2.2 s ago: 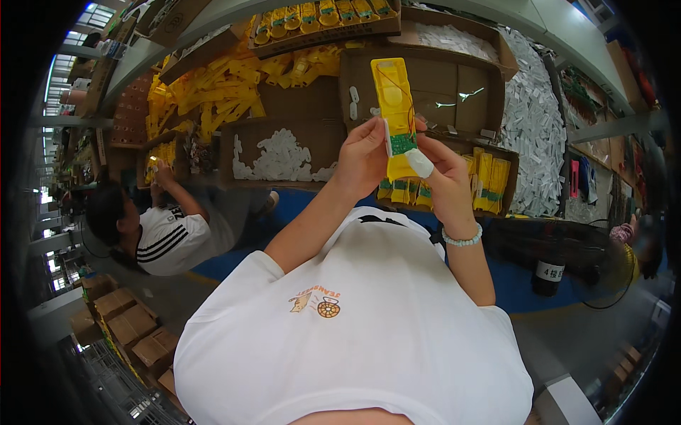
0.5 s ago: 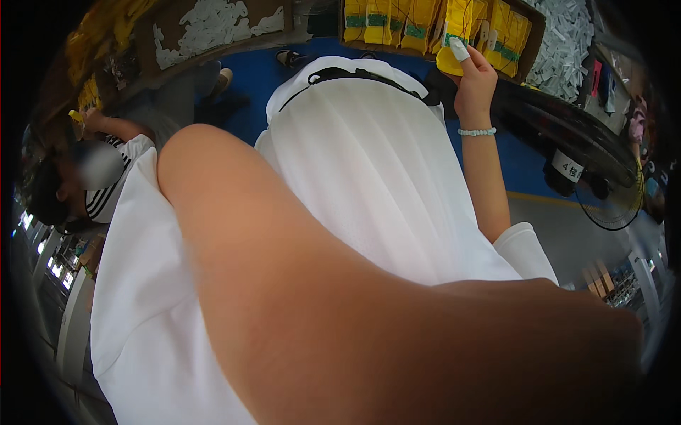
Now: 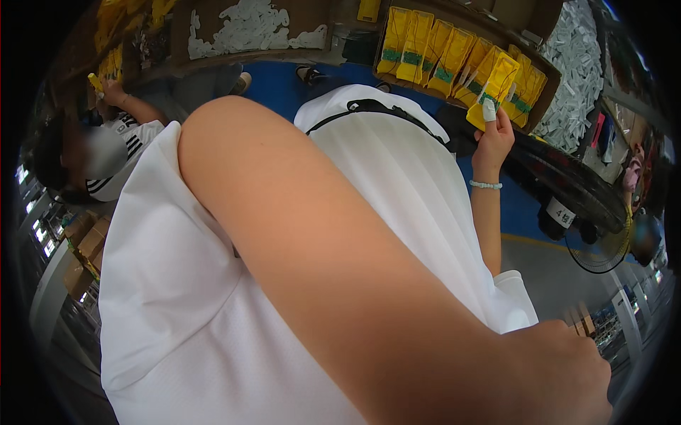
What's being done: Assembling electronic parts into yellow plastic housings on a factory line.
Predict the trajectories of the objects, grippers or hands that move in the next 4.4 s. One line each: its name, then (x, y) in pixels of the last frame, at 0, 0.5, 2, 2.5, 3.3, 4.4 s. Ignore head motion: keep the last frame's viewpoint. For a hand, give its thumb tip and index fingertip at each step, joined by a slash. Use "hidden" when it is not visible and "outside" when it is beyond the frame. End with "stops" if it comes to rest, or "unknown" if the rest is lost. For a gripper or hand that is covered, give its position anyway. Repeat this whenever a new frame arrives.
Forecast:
yellow housing with green circuit board: (494, 89) (472, 69) hidden hidden hidden hidden
small white plastic insert: hidden hidden hidden (273, 23) (247, 29) (315, 33)
left hand: (474, 360)/(463, 349) (453, 396)/(444, 382) (262, 41)/(260, 38) (269, 30)/(271, 23) (240, 28)/(243, 27) (303, 28)/(308, 26)
right hand: (487, 109)/(489, 103) (465, 92)/(465, 89) (427, 43)/(427, 38) (346, 57)/(349, 50) (260, 33)/(259, 30) (332, 39)/(328, 36)

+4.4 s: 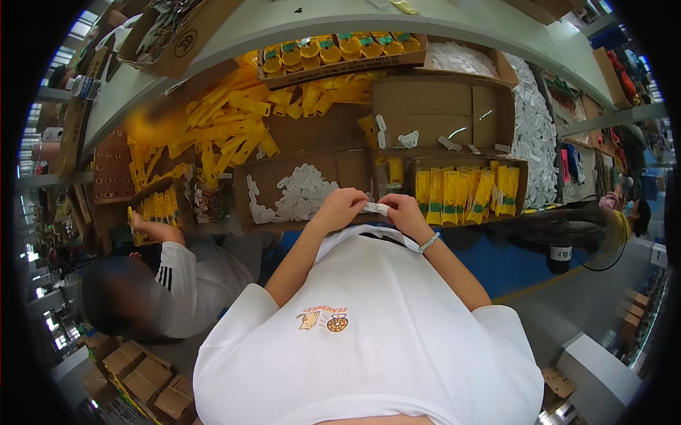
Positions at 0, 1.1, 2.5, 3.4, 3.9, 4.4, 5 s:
yellow plastic housing: hidden hidden (295, 268) (385, 180) (361, 140) (352, 151) (341, 206)
left hand: (363, 204)/(364, 200) (263, 140)/(264, 139) (314, 279)/(294, 260) (392, 211)/(390, 179) (384, 150)/(372, 140) (366, 147)/(361, 145) (352, 209)/(346, 204)
right hand: (384, 209)/(380, 206) (397, 195)/(391, 182) (464, 123)/(466, 120) (482, 139)/(476, 139) (479, 152)/(481, 149) (507, 143)/(510, 142) (494, 116)/(499, 109)

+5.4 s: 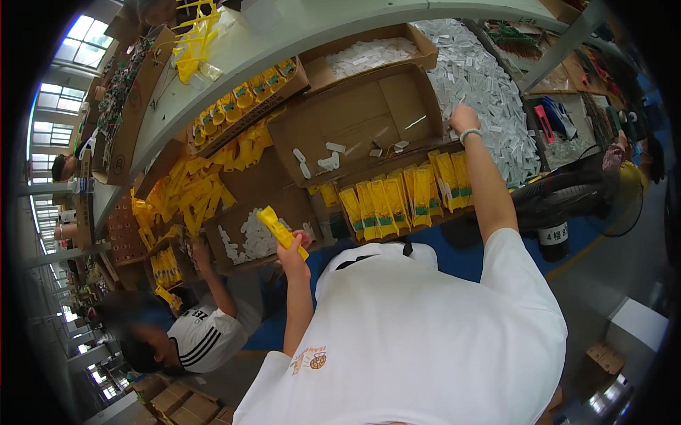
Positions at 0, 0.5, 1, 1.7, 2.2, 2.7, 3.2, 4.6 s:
yellow plastic housing: (282, 233) (331, 160) (331, 148) (329, 137) (330, 137) (385, 160) (390, 182) (366, 174)
shallow cardboard tray with loose parts: (354, 122) (354, 122) (354, 116) (355, 108) (357, 110) (352, 117) stops
left hand: (299, 235)/(291, 230) (326, 180)/(319, 164) (317, 166)/(315, 151) (322, 155)/(315, 142) (325, 159)/(317, 145) (376, 180)/(372, 164) (377, 197)/(374, 181) (362, 192)/(355, 175)
right hand: (456, 115)/(458, 114) (405, 104)/(404, 96) (402, 141)/(397, 141) (416, 150)/(412, 147) (413, 142)/(416, 136) (418, 145)/(417, 135) (404, 157)/(409, 149) (410, 90)/(400, 76)

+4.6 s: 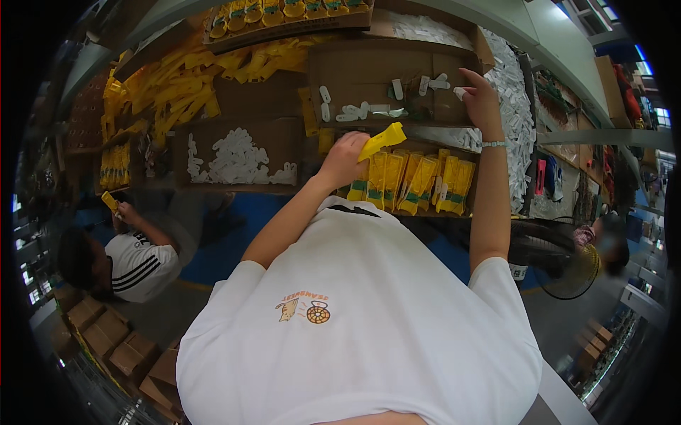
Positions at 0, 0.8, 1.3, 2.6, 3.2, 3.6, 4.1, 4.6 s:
yellow plastic housing: (380, 141) (271, 177) (284, 160) (273, 169) (271, 140) (327, 50) (338, 28) (325, 33)
green circuit board with wires: hidden hidden hidden (414, 78) (428, 52) (435, 58) (396, 88) (351, 100)
left hand: (366, 157)/(369, 138) (288, 190)/(284, 190) (300, 177)/(294, 167) (291, 182)/(286, 172) (289, 152)/(289, 139) (291, 43)/(345, 53) (296, 23)/(352, 27) (282, 32)/(333, 21)
right hand: (462, 91)/(460, 74) (417, 86)/(422, 83) (410, 104)/(413, 95) (423, 69)/(424, 60) (424, 59)/(426, 35) (426, 69)/(425, 48) (400, 106)/(406, 66) (391, 113)/(388, 83)

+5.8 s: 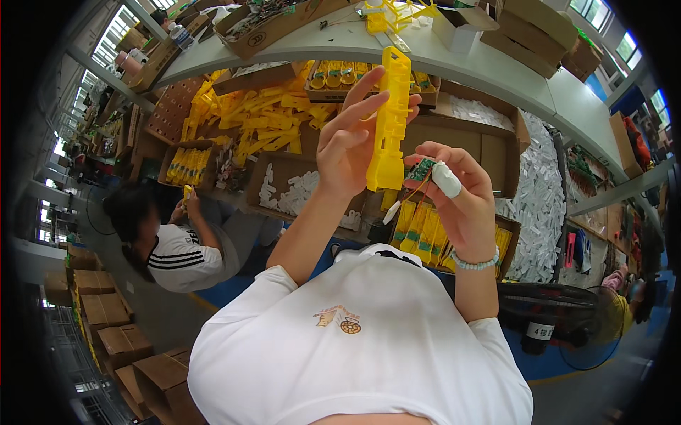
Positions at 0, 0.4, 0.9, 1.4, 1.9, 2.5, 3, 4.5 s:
yellow plastic housing: (390, 120) (400, 130) (403, 139) (393, 138) (398, 136) (376, 113) (312, 83) (302, 159)
green circuit board with wires: (420, 170) (403, 171) (396, 172) (386, 176) (389, 179) (372, 150) (313, 114) (289, 188)
left hand: (369, 126)/(384, 96) (387, 134)/(389, 86) (382, 157)/(382, 114) (380, 172)/(368, 122) (376, 179)/(373, 126) (355, 137)/(354, 87) (294, 85)/(321, 62) (280, 144)/(315, 150)
right hand: (440, 175)/(435, 164) (426, 169)/(422, 162) (416, 172)/(414, 162) (403, 176)/(404, 167) (406, 175)/(410, 161) (389, 154)/(396, 137) (340, 171)/(338, 160) (342, 125)/(339, 105)

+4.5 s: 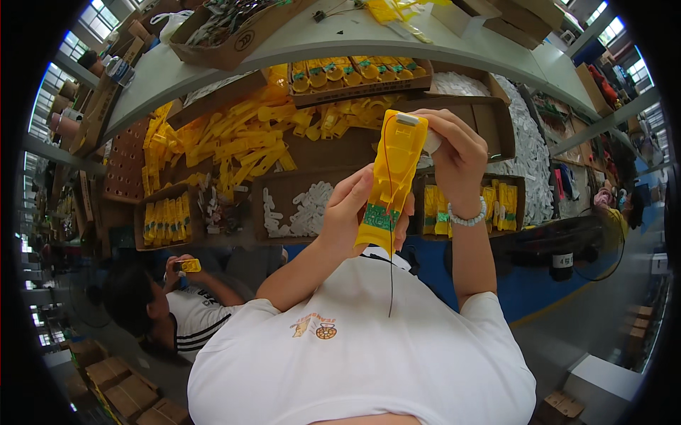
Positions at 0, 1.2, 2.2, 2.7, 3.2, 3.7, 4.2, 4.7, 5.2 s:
yellow plastic housing: (390, 181) (383, 186) (375, 173) (385, 157) (352, 169) (271, 220) (275, 216) (272, 230) (287, 227)
green circuit board with wires: (380, 217) (369, 223) (365, 205) (377, 189) (349, 186) (283, 229) (286, 228) (286, 238) (302, 233)
left hand: (364, 169)/(405, 167) (351, 175)/(378, 167) (352, 170)/(365, 169) (360, 163)/(372, 154) (334, 178)/(340, 157) (270, 231)/(270, 206) (272, 230)/(276, 205) (276, 239)/(274, 216) (292, 235)/(284, 213)
right hand: (420, 134)/(419, 112) (402, 169)/(393, 137) (403, 163)/(387, 143) (396, 142)/(387, 125) (363, 156)/(356, 149) (364, 211)/(364, 208) (354, 206)/(349, 201) (364, 206)/(356, 200) (367, 196)/(359, 189)

